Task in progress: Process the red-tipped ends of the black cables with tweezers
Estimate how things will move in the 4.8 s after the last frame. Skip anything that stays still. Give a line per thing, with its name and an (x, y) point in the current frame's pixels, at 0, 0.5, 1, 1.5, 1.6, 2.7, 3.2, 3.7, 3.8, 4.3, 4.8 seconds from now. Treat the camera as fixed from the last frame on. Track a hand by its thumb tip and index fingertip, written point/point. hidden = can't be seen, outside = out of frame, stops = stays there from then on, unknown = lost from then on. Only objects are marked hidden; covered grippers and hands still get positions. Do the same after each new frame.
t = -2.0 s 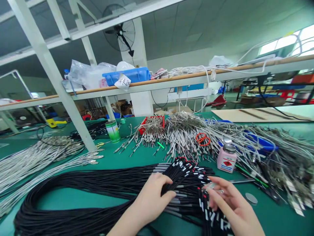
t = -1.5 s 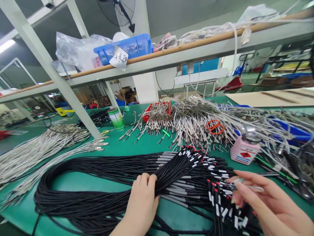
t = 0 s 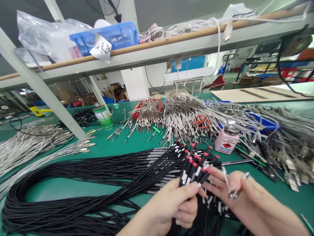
metal nail clipper: (233, 187) (208, 181) (206, 186) (215, 179) (213, 179) (207, 195) (206, 197) (211, 198) (210, 194) (214, 187) (207, 183)
bunch of black cables with red tips: (191, 174) (192, 183) (172, 183) (180, 186) (181, 187) (187, 187) (188, 187) (189, 188) (187, 186) stops
left hand: (203, 185)/(202, 196) (209, 201)/(201, 196) (192, 190)/(185, 194) (199, 197)/(195, 193) (198, 197)/(195, 193) (197, 197)/(198, 196) (200, 203)/(191, 192) (197, 198)/(192, 194) (193, 193)/(191, 191) (194, 194)/(192, 192) (196, 194)/(194, 196)
right hand: (241, 176)/(232, 193) (198, 185)/(199, 197) (198, 181)/(194, 191) (210, 176)/(208, 159) (210, 178)/(209, 161) (206, 196)/(214, 192) (205, 201)/(211, 187) (210, 207)/(212, 194) (210, 200)/(214, 187) (206, 185)/(202, 182) (197, 184)/(196, 192)

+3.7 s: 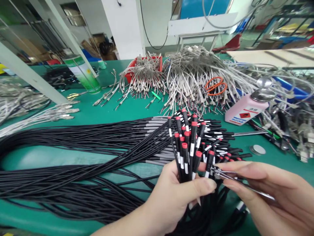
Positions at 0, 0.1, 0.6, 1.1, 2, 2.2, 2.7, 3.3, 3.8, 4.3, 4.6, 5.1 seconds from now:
metal nail clipper: (230, 176) (232, 172) (245, 168) (230, 161) (230, 163) (233, 164) (224, 179) (228, 174) (227, 177) (227, 177) (243, 171) (232, 165)
bunch of black cables with red tips: (186, 156) (185, 154) (187, 154) (191, 154) (187, 152) (183, 150) (182, 150) (183, 152) (182, 150) (182, 150) (185, 149) (190, 157)
left hand: (220, 182)/(206, 172) (213, 174)/(204, 169) (211, 174)/(206, 169) (213, 173)/(209, 174) (219, 179)/(206, 171) (215, 176)/(202, 169) (217, 177)/(200, 168) (213, 173)/(203, 169) (207, 168)/(203, 168) (211, 170)/(206, 172) (204, 168)/(206, 166) (216, 175)/(209, 179)
right hand: (226, 184)/(233, 172) (229, 179)/(242, 166) (230, 163)/(225, 160) (215, 161)/(209, 169) (226, 160)/(212, 148) (229, 170)/(234, 143) (221, 185)/(228, 165) (225, 181)/(231, 164) (226, 184)/(233, 168) (224, 183)/(228, 169) (239, 174)/(244, 155) (216, 167)/(213, 178)

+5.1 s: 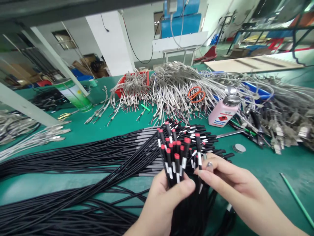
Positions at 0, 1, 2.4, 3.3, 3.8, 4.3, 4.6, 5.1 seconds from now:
metal nail clipper: (210, 168) (208, 173) (208, 182) (207, 183) (226, 168) (207, 174) (210, 190) (209, 189)
bunch of black cables with red tips: (174, 165) (164, 159) (169, 160) (169, 161) (171, 160) (165, 161) stops
left hand: (195, 180)/(192, 184) (192, 180)/(188, 175) (200, 184)/(198, 187) (201, 189)/(192, 187) (191, 177)/(187, 175) (186, 172)/(182, 181) (183, 170)/(182, 177) (188, 173)/(182, 172)
right hand: (197, 172)/(197, 183) (191, 183)/(190, 167) (211, 187)/(213, 176) (209, 192)/(213, 170) (213, 173)/(210, 178) (197, 180)/(196, 192) (189, 194)/(209, 210) (190, 192)/(191, 204)

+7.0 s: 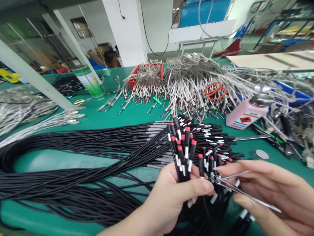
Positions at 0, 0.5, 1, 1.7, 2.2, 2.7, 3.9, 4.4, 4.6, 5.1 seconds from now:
metal nail clipper: (230, 184) (229, 185) (229, 186) (229, 175) (217, 182) hidden hidden (228, 189) (233, 182) (232, 169)
bunch of black cables with red tips: (183, 156) (185, 157) (185, 158) (193, 162) (187, 161) (181, 156) (184, 157) (182, 158) (185, 158) (184, 159)
left hand: (218, 186)/(201, 184) (223, 195)/(205, 185) (221, 187)/(206, 185) (217, 182)/(211, 172) (219, 185)/(219, 191) (210, 172)/(212, 175) (230, 200)/(204, 189) (230, 201)/(210, 188) (227, 194)/(209, 189) (214, 180)/(215, 184)

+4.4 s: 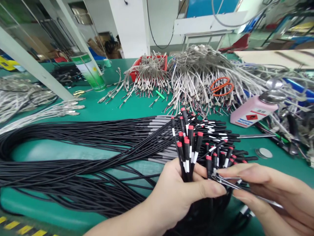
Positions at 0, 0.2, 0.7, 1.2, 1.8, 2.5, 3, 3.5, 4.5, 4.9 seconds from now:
metal nail clipper: (233, 185) (240, 178) (239, 166) (250, 166) (251, 168) (266, 162) (258, 165) (262, 162) (237, 181) (237, 183)
bunch of black cables with red tips: (187, 152) (190, 153) (189, 154) (196, 157) (199, 162) (201, 158) (202, 159) (196, 157) stops
left hand: (240, 198)/(216, 184) (235, 191)/(215, 185) (222, 176)/(222, 180) (226, 178)/(226, 187) (236, 194)/(216, 188) (228, 179)/(222, 176) (235, 188)/(225, 185) (225, 180)/(226, 185) (219, 178)/(228, 201) (232, 186)/(222, 179)
right hand: (227, 189)/(230, 177) (240, 182)/(244, 167) (235, 166)/(239, 140) (230, 167)/(224, 167) (236, 169)/(227, 173) (252, 159)/(238, 161) (233, 162)/(224, 172) (264, 166)/(263, 133) (234, 185)/(239, 170) unknown

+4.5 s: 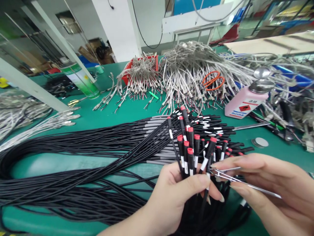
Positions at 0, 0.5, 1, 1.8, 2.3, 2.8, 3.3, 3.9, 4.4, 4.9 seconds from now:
metal nail clipper: (230, 176) (230, 178) (230, 179) (242, 156) (241, 166) (233, 178) (235, 177) (231, 182) (231, 182) (236, 184)
bunch of black cables with red tips: (189, 156) (188, 154) (184, 154) (198, 163) (191, 156) (191, 155) (189, 155) (185, 155) stops
left hand: (212, 175)/(221, 198) (222, 182)/(214, 175) (219, 184)/(207, 170) (234, 193)/(223, 189) (218, 177)/(220, 177) (220, 179)/(220, 186) (225, 188)/(214, 179) (231, 197)/(207, 175) stops

